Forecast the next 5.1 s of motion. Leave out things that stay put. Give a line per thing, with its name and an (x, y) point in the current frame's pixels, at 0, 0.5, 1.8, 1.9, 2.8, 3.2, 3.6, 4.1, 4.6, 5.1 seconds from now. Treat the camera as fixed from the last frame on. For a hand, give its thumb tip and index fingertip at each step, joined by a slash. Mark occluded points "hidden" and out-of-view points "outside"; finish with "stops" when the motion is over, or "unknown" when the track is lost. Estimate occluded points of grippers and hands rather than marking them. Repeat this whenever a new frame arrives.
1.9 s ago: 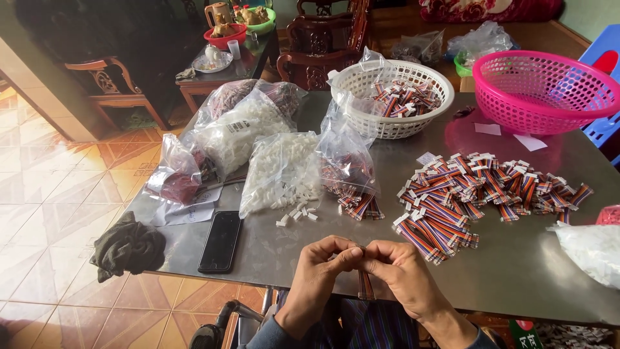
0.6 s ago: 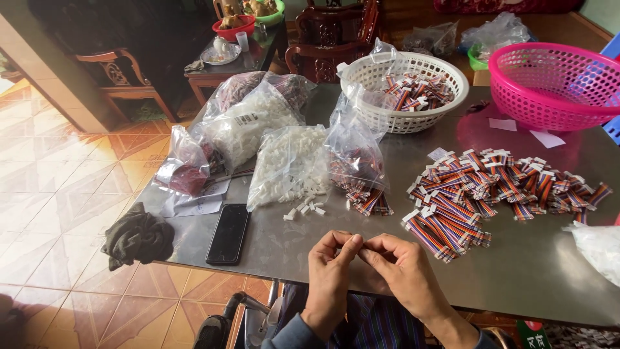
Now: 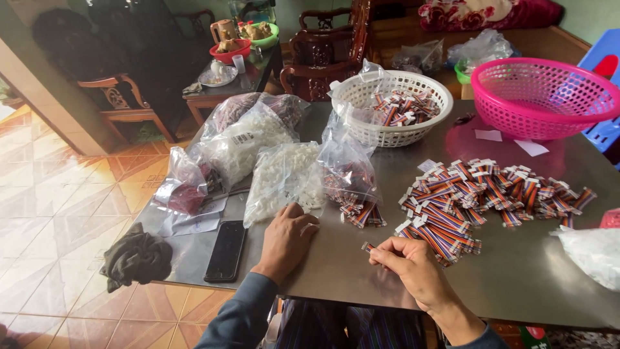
striped ribbon cable: (373, 251) (370, 254) (368, 263) (369, 262) (368, 263) (371, 263) (374, 266) (364, 263) stops
left hand: (316, 225)/(317, 226) (357, 254)/(356, 249) (354, 255)/(363, 250) (355, 255)/(364, 251) (356, 261)/(363, 255) (357, 258)/(364, 253) (352, 259)/(362, 254) (351, 251)/(359, 245) (355, 251)/(355, 265) (354, 250)/(349, 268)
right hand: (371, 251)/(371, 262) (368, 256)/(364, 263) (366, 262)/(370, 279) (367, 263)/(372, 279) (366, 264)/(362, 271) (366, 267)/(367, 277) (361, 268)/(358, 274) (365, 262)/(368, 268) (359, 260)/(358, 271) (359, 266)/(363, 283)

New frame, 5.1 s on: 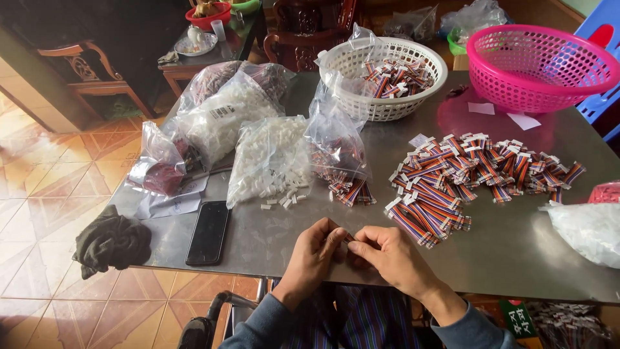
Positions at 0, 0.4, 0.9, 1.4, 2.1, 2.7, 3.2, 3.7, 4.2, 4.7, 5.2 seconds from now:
striped ribbon cable: (353, 242) (381, 261) (415, 210) (412, 212) hidden hidden hidden hidden hidden hidden hidden
striped ribbon cable: hidden hidden hidden hidden hidden (355, 230) (357, 253) (356, 272) (362, 254) (367, 229) (376, 228)
left hand: (344, 228)/(339, 247) (355, 234)/(348, 246) (348, 201)/(345, 199) (336, 184)/(344, 190) (313, 191)/(328, 178) (355, 247)/(341, 227) (357, 267)/(346, 239) (355, 245)/(349, 246) (352, 234)/(347, 240) (345, 211)/(342, 209) (327, 205)/(328, 207)
right hand: (349, 245)/(353, 261) (355, 244)/(361, 262) (402, 214)/(410, 202) (399, 217)/(406, 204) (338, 253)/(343, 216) (346, 243)/(346, 247) (352, 237)/(351, 239) (345, 251)/(344, 259) (349, 245)/(343, 249) (366, 225)/(361, 231) (372, 227)/(372, 237)

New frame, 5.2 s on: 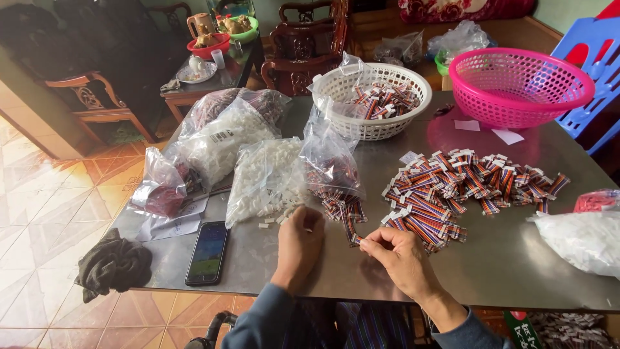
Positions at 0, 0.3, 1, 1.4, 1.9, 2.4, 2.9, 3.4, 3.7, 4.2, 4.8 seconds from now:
striped ribbon cable: (366, 243) (351, 249) (352, 252) (353, 257) (354, 260) (353, 256) stops
small white plastic connector: hidden (335, 244) (342, 248) (343, 252) (344, 256) (343, 253) stops
left hand: (319, 222)/(320, 224) (331, 244)/(335, 239) (338, 247)/(343, 242) (341, 251)/(346, 248) (342, 259)/(345, 250) (339, 255)/(343, 247) (341, 254)/(345, 249) (342, 252)/(345, 248) (340, 251)/(344, 246) (341, 248)/(344, 245) (338, 252)/(343, 247)
right hand: (362, 242)/(363, 252) (351, 252)/(349, 257) (350, 254)/(351, 261) (351, 256)/(354, 271) (352, 258)/(355, 270) (350, 257)/(351, 264) (351, 255)/(349, 262) (349, 258)/(354, 271) (347, 260)/(346, 266) (345, 258)/(346, 267) (345, 256)/(340, 259)

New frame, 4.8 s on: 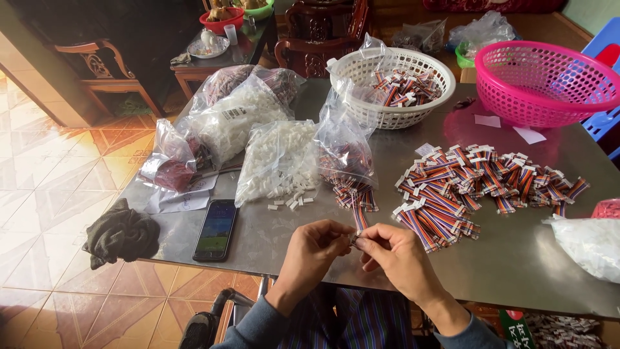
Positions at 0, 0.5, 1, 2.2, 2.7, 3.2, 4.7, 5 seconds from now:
striped ribbon cable: (364, 241) (361, 241) (358, 245) (418, 218) hidden hidden hidden hidden
small white plastic connector: (354, 238) (351, 235) hidden (401, 211) hidden hidden hidden hidden
striped ribbon cable: (359, 217) (359, 217) (359, 217) (356, 212) (346, 216) (356, 227) (358, 264) (360, 265)
left hand: (350, 238)/(355, 233) (344, 234)/(352, 229) (353, 232)/(352, 244) (371, 244)/(368, 230) (332, 224)/(337, 221) (358, 241)/(349, 222) (360, 239)/(355, 241) (363, 243)/(354, 244)
right hand: (357, 243)/(352, 246) (355, 243)/(358, 243) (354, 241)/(352, 255) (408, 220)/(414, 217) (358, 242)/(363, 221) (352, 241)/(349, 239) (352, 248)/(348, 251) (350, 247)/(353, 260)

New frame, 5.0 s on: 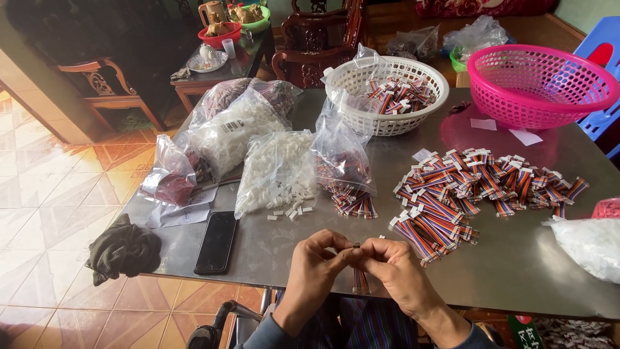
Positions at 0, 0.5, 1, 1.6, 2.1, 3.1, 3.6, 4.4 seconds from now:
striped ribbon cable: (359, 273) (362, 277) (364, 267) (364, 240) (368, 241) (363, 248) stops
left hand: (362, 251)/(352, 253) (362, 250)/(354, 253) (357, 245)/(350, 251) (330, 222)/(323, 212) (326, 225)/(327, 224) (349, 242)/(355, 236) (350, 243)/(354, 239) (351, 248)/(356, 241)
right hand: (349, 256)/(353, 269) (351, 257)/(346, 263) (354, 261)/(358, 270) (363, 241)/(361, 250) (367, 241)/(371, 255) (364, 250)/(362, 258) stops

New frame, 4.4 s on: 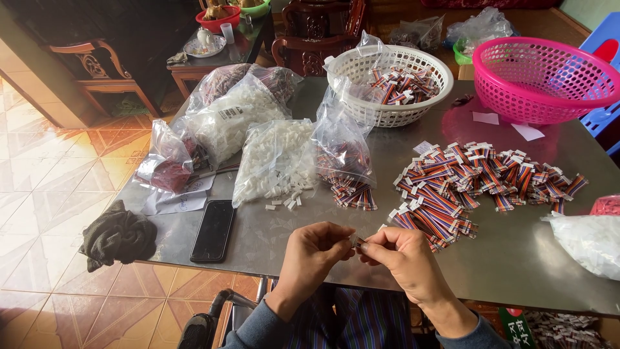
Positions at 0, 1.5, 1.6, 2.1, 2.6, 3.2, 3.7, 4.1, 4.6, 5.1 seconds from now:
striped ribbon cable: (363, 243) (363, 241) (362, 241) (360, 241) (357, 242) (355, 244) (354, 246) (404, 224) (410, 223) (411, 232)
small white plastic connector: (354, 239) (354, 238) (353, 236) (352, 236) (347, 236) (365, 230) (378, 226) (388, 223) stops
striped ribbon cable: hidden hidden hidden hidden hidden hidden hidden hidden (341, 202) (361, 228)
left hand: (350, 242)/(355, 234) (351, 237)/(356, 232) (351, 236)/(355, 230) (348, 236)/(353, 230) (342, 235)/(349, 231) (348, 231)/(347, 244) (348, 232)/(345, 247) (354, 203)/(341, 199) (329, 205)/(333, 210) (357, 247)/(358, 251)
right hand: (359, 244)/(359, 255) (358, 242)/(358, 251) (355, 242)/(353, 249) (356, 241)/(352, 249) (354, 245)/(357, 242) (352, 240)/(352, 253) (351, 247)/(350, 257) (396, 227)/(399, 227) (397, 224)/(404, 227) (350, 244)/(347, 245)

